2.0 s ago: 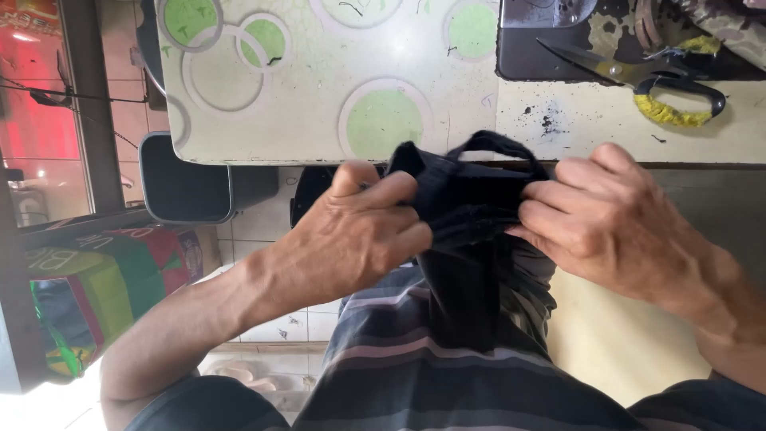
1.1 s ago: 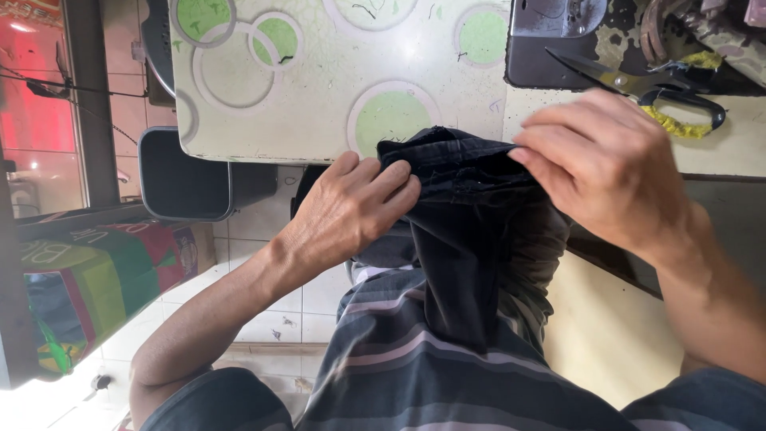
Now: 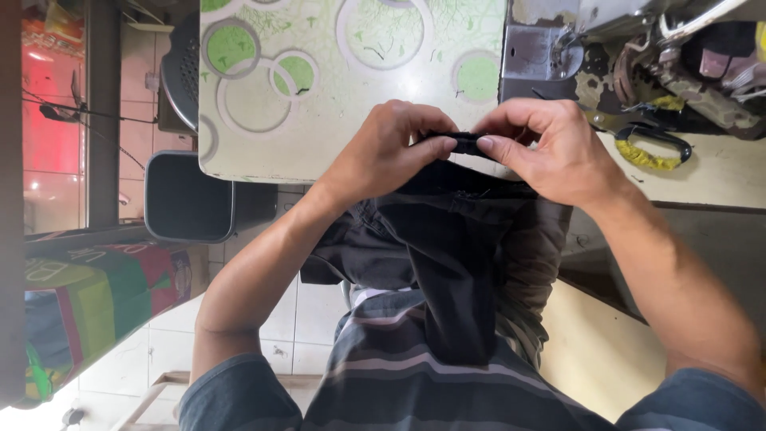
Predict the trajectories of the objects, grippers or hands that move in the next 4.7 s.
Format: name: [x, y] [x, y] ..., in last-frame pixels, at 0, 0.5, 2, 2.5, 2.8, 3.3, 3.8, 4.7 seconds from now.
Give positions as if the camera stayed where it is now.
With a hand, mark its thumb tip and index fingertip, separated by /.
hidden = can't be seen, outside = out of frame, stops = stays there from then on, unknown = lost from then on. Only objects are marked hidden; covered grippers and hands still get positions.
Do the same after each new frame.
left hand: [452, 142]/[463, 143] [452, 118]/[461, 132] [480, 144]/[480, 122] [468, 131]/[471, 126] [463, 130]/[457, 128] [461, 139]/[461, 138] [457, 141]/[454, 136] [460, 169]/[462, 179]
right hand: [477, 140]/[474, 135] [473, 139]/[476, 127] [495, 115]/[488, 130] [494, 118]/[488, 132] [483, 108]/[484, 106] [472, 117]/[480, 125] [503, 113]/[510, 134] [486, 184]/[496, 194]

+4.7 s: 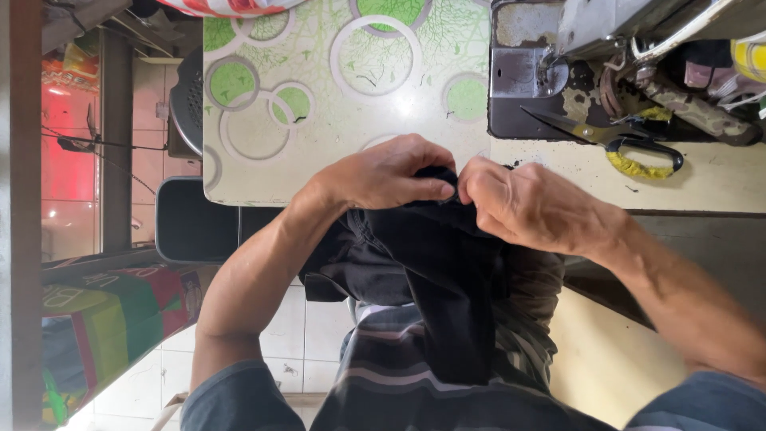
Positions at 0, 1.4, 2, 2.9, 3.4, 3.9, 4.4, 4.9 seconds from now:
black garment: [425, 257] [435, 244] [434, 244] [427, 249] [432, 248] stops
left hand: [450, 188]/[453, 196] [461, 132]/[459, 124] [454, 131]/[448, 124] [457, 121]/[439, 104] [449, 115]/[439, 109] [449, 111]/[431, 91] [449, 118]/[458, 115] [461, 119]/[464, 120]
right hand: [477, 200]/[487, 210] [461, 138]/[459, 121] [460, 139]/[468, 131] [478, 134]/[489, 128] [469, 138]/[472, 154] [472, 136]/[476, 142] [473, 116]/[482, 82] [465, 112]/[463, 110]

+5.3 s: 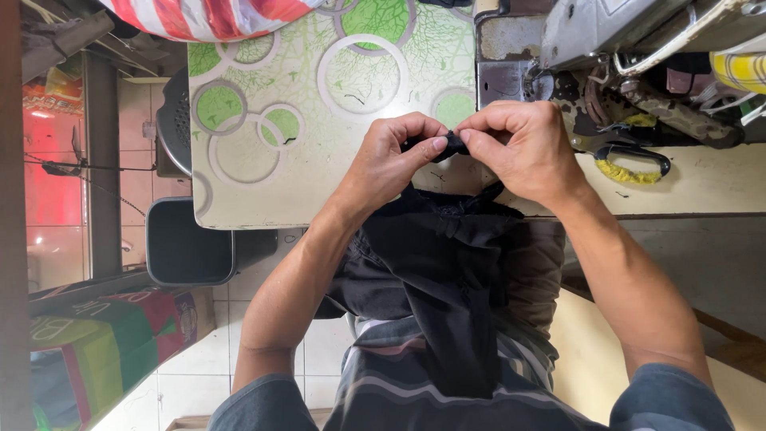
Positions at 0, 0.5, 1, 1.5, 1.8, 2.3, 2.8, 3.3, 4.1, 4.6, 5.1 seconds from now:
black garment: [433, 263] [432, 265] [433, 266] [434, 264] [434, 264] [431, 265] [430, 265] [431, 265] [456, 268] [461, 270] [462, 270]
worn metal swing arm with chipped paint: [677, 117] [677, 117] [677, 117] [677, 117] [677, 117] [677, 117] [677, 117] [677, 117] [677, 117] [691, 105] [661, 134]
left hand: [451, 138]/[455, 143] [445, 133]/[450, 141] [448, 132]/[443, 136] [427, 126]/[410, 136] [432, 126]/[427, 97] [444, 119]/[445, 132] [444, 124]/[445, 136] [448, 129]/[450, 128] [455, 131]/[450, 129] [471, 149]/[453, 136] [478, 146]/[463, 133]
right hand: [464, 133]/[457, 138] [462, 130]/[470, 136] [464, 128]/[459, 139] [468, 131]/[473, 129] [468, 139]/[468, 154] [460, 149]/[460, 158] [457, 158]/[465, 150] [458, 151]/[467, 139] [585, 157]/[594, 136] [669, 113]/[688, 107] [678, 123]/[681, 109]

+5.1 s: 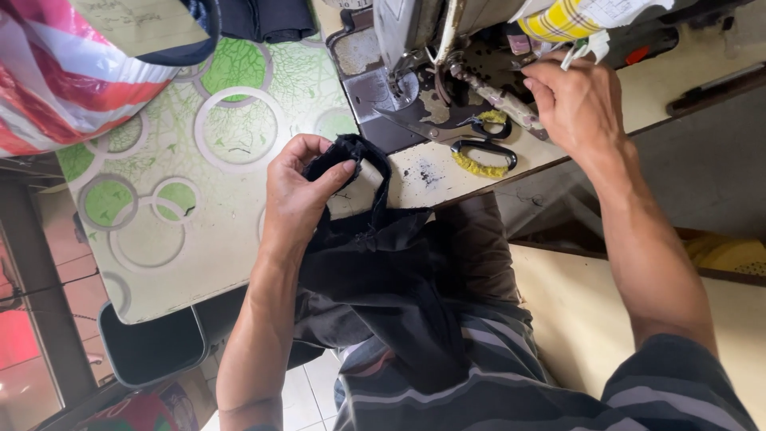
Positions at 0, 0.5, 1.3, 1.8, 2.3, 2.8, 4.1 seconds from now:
black garment: [381, 281] [364, 287] [358, 288] [369, 282] [367, 291] [372, 283] [365, 278]
metal tweezers: hidden hidden [386, 152] [397, 137] [372, 148] [379, 146] [347, 151]
left hand: [353, 163]/[334, 156] [346, 158]/[328, 146] [359, 193]/[353, 168] [346, 180]/[340, 227] [339, 194]/[340, 195] [331, 161]/[335, 169] [328, 153]/[328, 157]
right hand: [530, 80]/[527, 68] [528, 70]/[524, 65] [363, 169]/[370, 170] [354, 155]/[366, 162] [332, 148]/[341, 162] [353, 147]/[360, 162] [344, 157]/[349, 161]

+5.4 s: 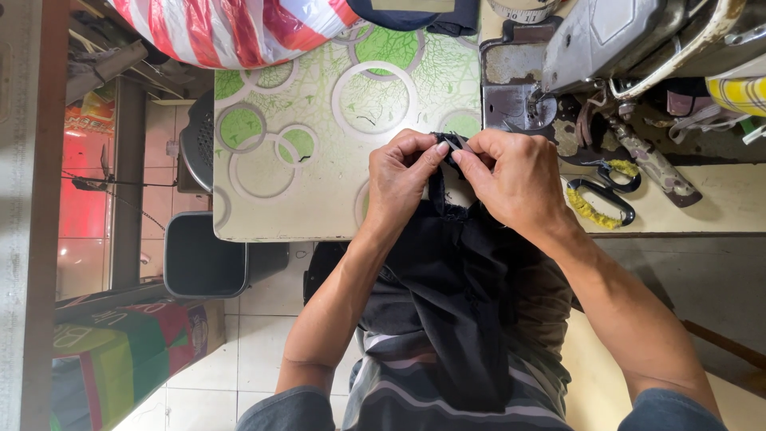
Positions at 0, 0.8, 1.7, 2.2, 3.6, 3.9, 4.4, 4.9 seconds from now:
metal tweezers: [462, 148] [482, 149] [502, 151] [631, 182] [476, 153] [474, 147] [478, 144] [490, 153]
left hand: [447, 144]/[443, 145] [448, 144]/[444, 145] [448, 146]/[447, 148] [441, 145]/[438, 154] [454, 149]/[455, 156] stops
right hand: [462, 152]/[469, 159] [467, 147]/[473, 151] [477, 140]/[478, 147] [576, 178]/[571, 187] [493, 144]/[486, 157] [475, 160]/[478, 158] [484, 142]/[479, 156] [482, 149]/[485, 166]

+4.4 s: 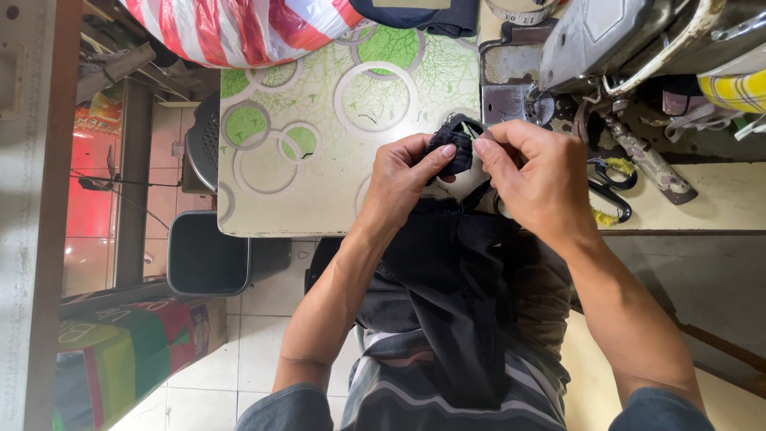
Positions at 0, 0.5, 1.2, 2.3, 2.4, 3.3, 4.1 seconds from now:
large scissors with yellow-wrapped handles: [591, 183] [591, 183] [591, 183] [591, 183] [591, 183] [591, 170] [560, 182]
metal tweezers: [476, 139] [488, 148] hidden [588, 151] hidden hidden hidden
left hand: [455, 147]/[455, 151] [452, 147]/[456, 146] [481, 151]/[484, 145] [462, 168]/[465, 163] [463, 169]/[465, 167] [463, 167]/[464, 158] [471, 181]/[467, 175]
right hand: [482, 138]/[477, 151] [480, 144]/[483, 160] [529, 157]/[519, 189] [560, 159]/[586, 132] [611, 138]/[614, 143] [556, 162]/[553, 162] [513, 168]/[507, 164]

